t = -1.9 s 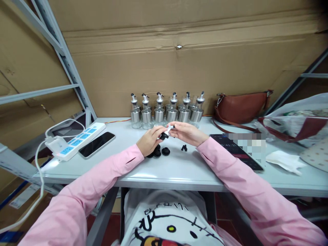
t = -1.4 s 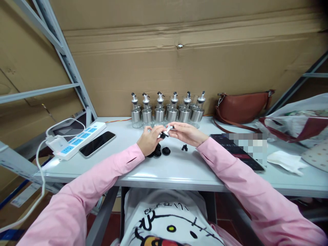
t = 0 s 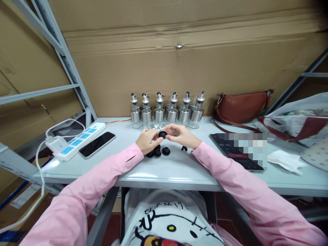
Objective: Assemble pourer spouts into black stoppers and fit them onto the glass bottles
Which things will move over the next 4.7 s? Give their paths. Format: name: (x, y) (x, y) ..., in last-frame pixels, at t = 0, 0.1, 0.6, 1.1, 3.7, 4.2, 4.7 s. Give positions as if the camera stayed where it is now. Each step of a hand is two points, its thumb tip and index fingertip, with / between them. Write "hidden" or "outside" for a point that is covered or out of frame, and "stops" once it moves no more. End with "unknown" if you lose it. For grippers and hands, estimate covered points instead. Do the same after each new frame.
black round stopper with metal top: (162, 135) (163, 135) (162, 138) (162, 140) (158, 143) (159, 141) (159, 140)
black spout lever cap: hidden hidden hidden hidden (182, 135) (176, 131) (168, 126)
left hand: (162, 138)/(158, 140) (162, 138)/(157, 140) (160, 143)/(158, 143) (160, 144)/(156, 145) (164, 142)/(166, 139) stops
right hand: (165, 138)/(163, 133) (165, 139)/(163, 133) (166, 143)/(162, 135) (166, 145)/(166, 139) (183, 135)/(184, 137) unknown

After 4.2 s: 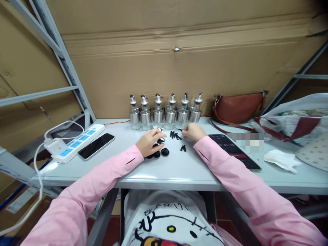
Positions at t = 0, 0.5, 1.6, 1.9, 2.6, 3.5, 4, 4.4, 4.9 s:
black spout lever cap: (175, 132) (167, 127) (164, 132) (164, 135) (165, 135) (167, 128) (166, 130) stops
left hand: (163, 144)/(166, 138) (163, 141)/(165, 138) (159, 144)/(161, 141) (159, 145)/(162, 141) (160, 143)/(160, 142) (159, 140)/(162, 124) (159, 140)/(164, 124) (158, 141)/(164, 126) (158, 143)/(166, 129)

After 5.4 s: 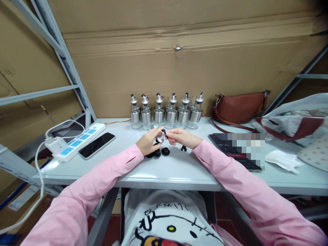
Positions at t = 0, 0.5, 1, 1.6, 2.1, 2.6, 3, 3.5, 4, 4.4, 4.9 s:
right hand: (166, 134)/(167, 140) (168, 131)/(171, 136) (167, 132)/(170, 137) (165, 136)/(161, 136) (165, 135)/(161, 136) (166, 137)/(161, 137) (165, 134)/(163, 131) (166, 131)/(164, 127) (165, 133)/(163, 129) (167, 137)/(161, 136) (168, 137)/(161, 136)

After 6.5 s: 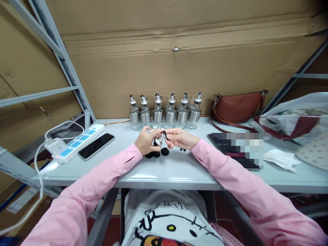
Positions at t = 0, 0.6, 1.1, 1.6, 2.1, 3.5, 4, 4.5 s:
black round stopper with metal top: (156, 141) (157, 142) (157, 140) (162, 135) (198, 112) hidden hidden (184, 109)
silver pourer spout: (160, 138) (160, 139) (160, 137) (166, 131) hidden hidden hidden hidden
black spout lever cap: (165, 134) (163, 135) (163, 134) (167, 127) (200, 109) (212, 88) (181, 121) (186, 105)
glass bottle with steel sleeve: hidden hidden hidden hidden hidden (185, 112) (170, 138) (171, 137)
left hand: (158, 145)/(163, 131) (158, 145)/(163, 131) (157, 144)/(164, 129) (160, 143)/(164, 129) (159, 141)/(165, 138) (163, 154)/(166, 155) (163, 153)/(164, 154) (163, 148)/(161, 150)
right hand: (167, 137)/(160, 137) (164, 139)/(160, 136) (162, 141)/(159, 137) (168, 128)/(164, 129) (195, 101)/(198, 107) (199, 87)/(201, 88) (170, 122)/(173, 122) (181, 109)/(181, 101)

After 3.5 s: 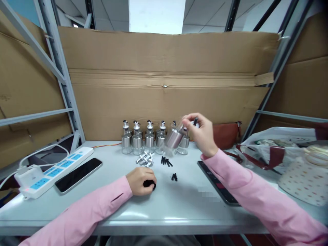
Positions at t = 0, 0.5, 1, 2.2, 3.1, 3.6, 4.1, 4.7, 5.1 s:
black round stopper with metal top: hidden hidden (172, 143) (164, 148) (184, 131) (187, 134) (189, 132) (186, 129) (187, 130)
silver pourer spout: hidden hidden hidden (166, 144) (186, 127) (188, 130) (190, 128) (186, 126) (187, 126)
black spout lever cap: (195, 122) (169, 151) (174, 139) (166, 142) (188, 124) (190, 128) (191, 125) (187, 123) (188, 124)
glass bottle with steel sleeve: (174, 140) (161, 167) (162, 165) (161, 166) (173, 149) (184, 149) (185, 144) stops
left hand: (153, 185)/(157, 186) (153, 183)/(154, 185) (154, 178)/(152, 180) (154, 172)/(162, 160) (152, 170)/(158, 157) (128, 144)/(125, 136) (128, 144)/(123, 136) (129, 144)/(122, 137) (133, 149)/(133, 139)
right hand: (185, 120)/(186, 121) (160, 150)/(163, 150) (170, 138)/(170, 131) (162, 143)/(160, 130) (177, 134)/(185, 117) (183, 136)/(185, 130) (186, 139)/(191, 132) (184, 142)/(183, 136) (183, 142)/(182, 137)

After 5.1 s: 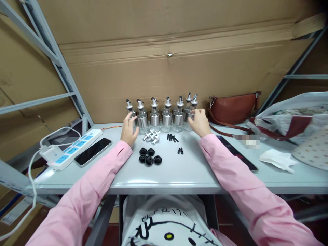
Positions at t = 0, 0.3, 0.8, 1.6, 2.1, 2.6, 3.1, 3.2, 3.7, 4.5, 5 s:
silver pourer spout: hidden (155, 141) (154, 141) (159, 138) (165, 150) (162, 139) (162, 142) (162, 143) (162, 144) stops
small black plug: (179, 151) (179, 151) (179, 151) (179, 151) (179, 151) (179, 151) (179, 151) (179, 151) (178, 152) (169, 139) (168, 139)
left hand: (139, 129)/(137, 119) (144, 137)/(149, 135) (149, 141)/(152, 143) (156, 141)/(158, 137) (159, 144)/(164, 141) (161, 147)/(158, 140) (163, 152)/(158, 146) (164, 153)/(158, 148) (162, 153)/(155, 150) (162, 153)/(156, 150) (160, 154)/(158, 147)
right hand: (189, 118)/(189, 113) (165, 133)/(162, 133) (158, 142)/(155, 143) (164, 133)/(161, 133) (162, 147)/(157, 146) (161, 137)/(162, 135) (160, 141)/(161, 139) (161, 140)/(161, 139) (178, 152)/(177, 151) (167, 135)/(169, 135) (168, 136)/(170, 138)

